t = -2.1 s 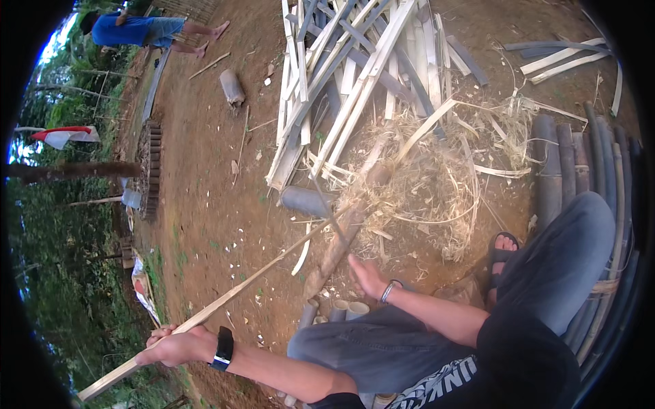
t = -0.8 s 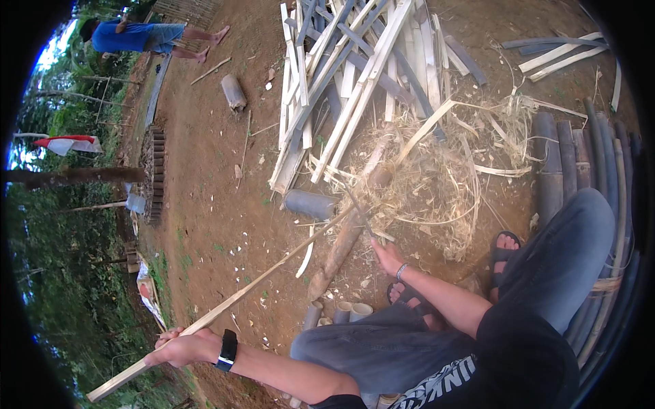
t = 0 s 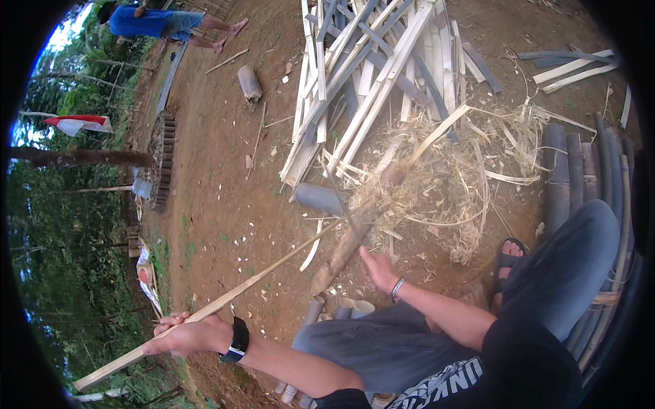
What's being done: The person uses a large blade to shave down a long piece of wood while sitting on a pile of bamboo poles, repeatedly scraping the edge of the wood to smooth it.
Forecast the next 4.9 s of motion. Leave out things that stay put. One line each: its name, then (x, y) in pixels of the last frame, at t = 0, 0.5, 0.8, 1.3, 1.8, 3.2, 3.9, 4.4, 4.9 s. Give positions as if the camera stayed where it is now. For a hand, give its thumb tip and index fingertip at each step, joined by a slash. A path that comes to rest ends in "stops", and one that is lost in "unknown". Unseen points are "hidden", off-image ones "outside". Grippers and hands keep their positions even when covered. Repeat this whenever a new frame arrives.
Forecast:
long split bamboo strip: (231, 294) (227, 305) (224, 304) (227, 295) (231, 294) (230, 290) (240, 282) (238, 278) (230, 281)
machete: (346, 212) (374, 208) (283, 260) (372, 216) (327, 242) (316, 234) (344, 228) (368, 212) (382, 199)
left hand: (144, 355)/(168, 332) (144, 363)/(166, 340) (141, 362)/(164, 341) (137, 357)/(163, 332) (138, 354)/(164, 330) (136, 350)/(162, 324) (133, 344)/(159, 322) (127, 342)/(154, 315) (134, 339)/(157, 310)
right hand: (361, 250)/(370, 279) (382, 228)/(387, 257) (332, 298)/(352, 306) (383, 248)/(391, 278) (358, 274)/(379, 290) (349, 264)/(367, 286) (361, 248)/(377, 269) (375, 236)/(391, 258) (385, 225)/(391, 252)

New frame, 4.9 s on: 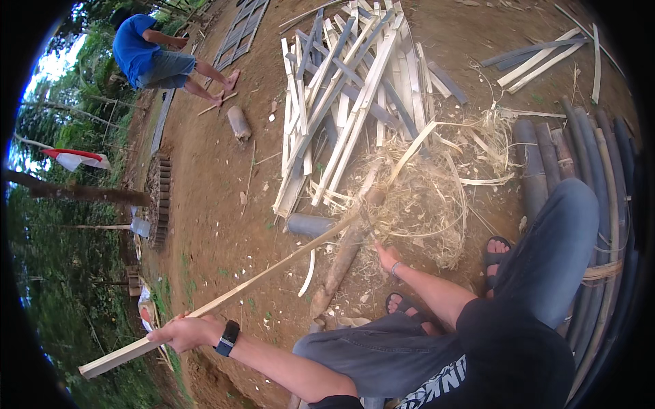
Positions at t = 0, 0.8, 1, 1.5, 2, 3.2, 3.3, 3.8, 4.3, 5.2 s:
long split bamboo strip: (233, 292) (223, 310) (220, 314) (191, 320) (187, 305) (194, 315) (198, 311) (198, 303) (199, 308) (234, 296)
machete: (367, 220) (352, 220) (356, 217) (365, 222) (336, 239) (335, 251) (338, 253) (334, 249) (337, 254) (325, 256)
left hand: (147, 340)/(169, 319) (167, 345)/(183, 327) (165, 344)/(185, 329) (149, 332)/(173, 318) (149, 311)/(174, 284) (150, 337)/(176, 311) (151, 335)/(177, 312) (147, 332)/(172, 309) (174, 327)/(192, 300) (181, 332)/(208, 309)
right hand: (373, 243)/(382, 268) (379, 260)/(395, 258) (385, 258)/(402, 255) (387, 261)/(406, 271) (372, 257)/(381, 282) (367, 267)/(378, 291) (369, 271)/(381, 293) (362, 270)/(374, 290) (364, 273)/(377, 291) (355, 278)/(370, 298)

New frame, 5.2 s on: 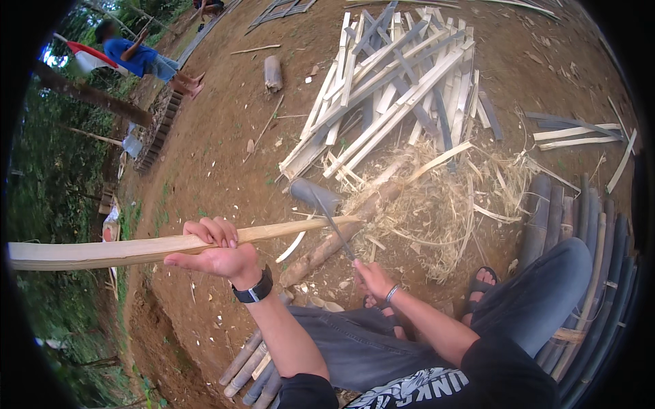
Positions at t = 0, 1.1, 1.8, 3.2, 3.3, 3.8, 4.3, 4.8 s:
long split bamboo strip: (244, 235) (257, 224) (250, 228) (263, 225) (262, 225) (259, 230) (268, 226) (258, 229)
machete: (334, 227) (345, 219) (333, 218) (350, 220) (345, 224) (345, 222) (337, 230) (352, 226)
left hand: (164, 262)/(205, 242) (168, 249)/(213, 230) (161, 253)/(204, 233) (171, 253)/(218, 233) (171, 253)/(218, 234) (170, 262)/(215, 239) stops
right hand: (357, 259)/(363, 284) (360, 248)/(363, 276) (351, 252)/(357, 281) (358, 250)/(362, 277) (353, 253)/(358, 280) (344, 264)/(354, 278) (346, 276)/(352, 282) (349, 269)/(354, 275)

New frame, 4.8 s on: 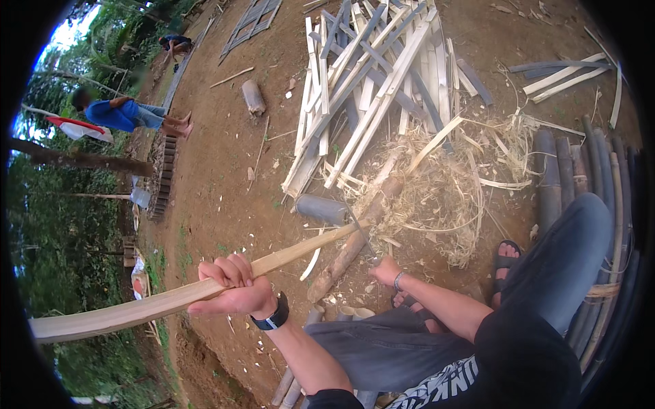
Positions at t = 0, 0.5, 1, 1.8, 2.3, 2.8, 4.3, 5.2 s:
long split bamboo strip: (256, 267) (257, 268) (254, 265) (255, 267) (257, 260) (245, 260) (167, 245) (151, 242)
machete: (361, 231) (352, 235) (343, 246) (349, 238) (367, 232) (357, 246) (371, 199) (344, 211)
left hand: (185, 311)/(222, 282) (187, 309)/(227, 279) (187, 304)/(228, 273) (186, 311)/(223, 280) (181, 306)/(218, 278) (167, 293)/(197, 275) (177, 247)/(199, 235) (107, 228)/(134, 212)
right hand: (367, 274)/(373, 279) (361, 287)/(368, 291) (364, 296)/(371, 298) (366, 287)/(374, 291) (372, 280)/(378, 285) (368, 289)/(377, 292) (392, 254)/(399, 256) (389, 257)/(404, 251)

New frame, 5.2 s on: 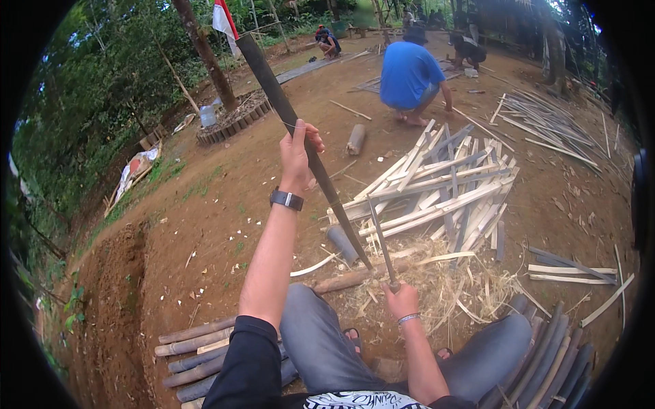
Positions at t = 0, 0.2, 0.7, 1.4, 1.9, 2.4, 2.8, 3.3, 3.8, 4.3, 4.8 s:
long split bamboo strip: (310, 153) (316, 161) (316, 199) (307, 241) (291, 247) (286, 250) (277, 251) (277, 246) stops
machete: (382, 242) (381, 248) (358, 254) (359, 263) (325, 251) (331, 261) (336, 259) (338, 255) (354, 260) (350, 266) (356, 258)
left hand: (301, 121)/(316, 133) (301, 121)/(315, 137) (267, 162)/(295, 175) (216, 211)/(252, 214) (198, 226)/(229, 228) (188, 216)/(218, 224) (177, 212)/(209, 220) (178, 203)/(210, 212) (180, 200)/(212, 210) (176, 195)/(207, 206) (180, 197)/(210, 211)
right hand: (384, 286)/(393, 292) (379, 284)/(385, 298) (362, 282)/(349, 302) (356, 286)/(349, 312) (337, 284)/(333, 311) (347, 290)/(349, 314) (349, 287)/(354, 309) (348, 286)/(357, 307) (356, 285)/(358, 307) (359, 289)/(362, 309) (359, 282)/(361, 304)

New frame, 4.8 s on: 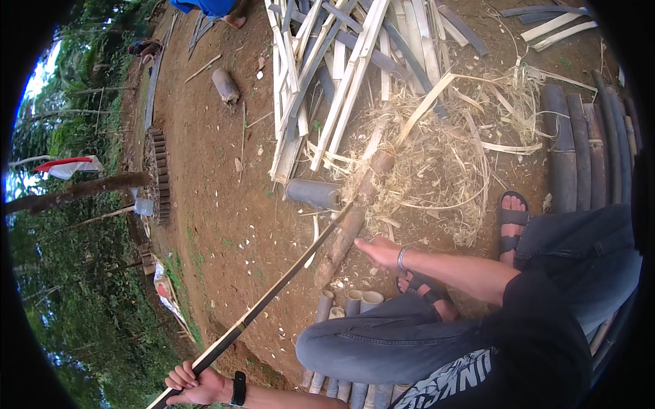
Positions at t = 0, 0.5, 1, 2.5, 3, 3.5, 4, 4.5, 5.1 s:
long split bamboo strip: (249, 318) (251, 320) (246, 333) (254, 321) (255, 315) (252, 316) (254, 313) (253, 304) (246, 315)
machete: (327, 224) (298, 257) (289, 265) (316, 253) (341, 221) (290, 259) (311, 246) (342, 231) (342, 230)
left hand: (166, 403)/(182, 388) (168, 407)/(186, 395) outside/(193, 400) outside/(189, 400) (166, 408)/(185, 396) (167, 407)/(186, 394) (169, 408)/(184, 395) (166, 400)/(179, 383) (161, 399)/(179, 388)
right hand: (357, 244)/(382, 262) (343, 272)/(375, 280) (336, 292)/(369, 303) (355, 270)/(383, 281) (362, 244)/(384, 262) (334, 287)/(367, 300) (348, 268)/(377, 281) (369, 246)/(391, 262) (370, 243)/(389, 263)

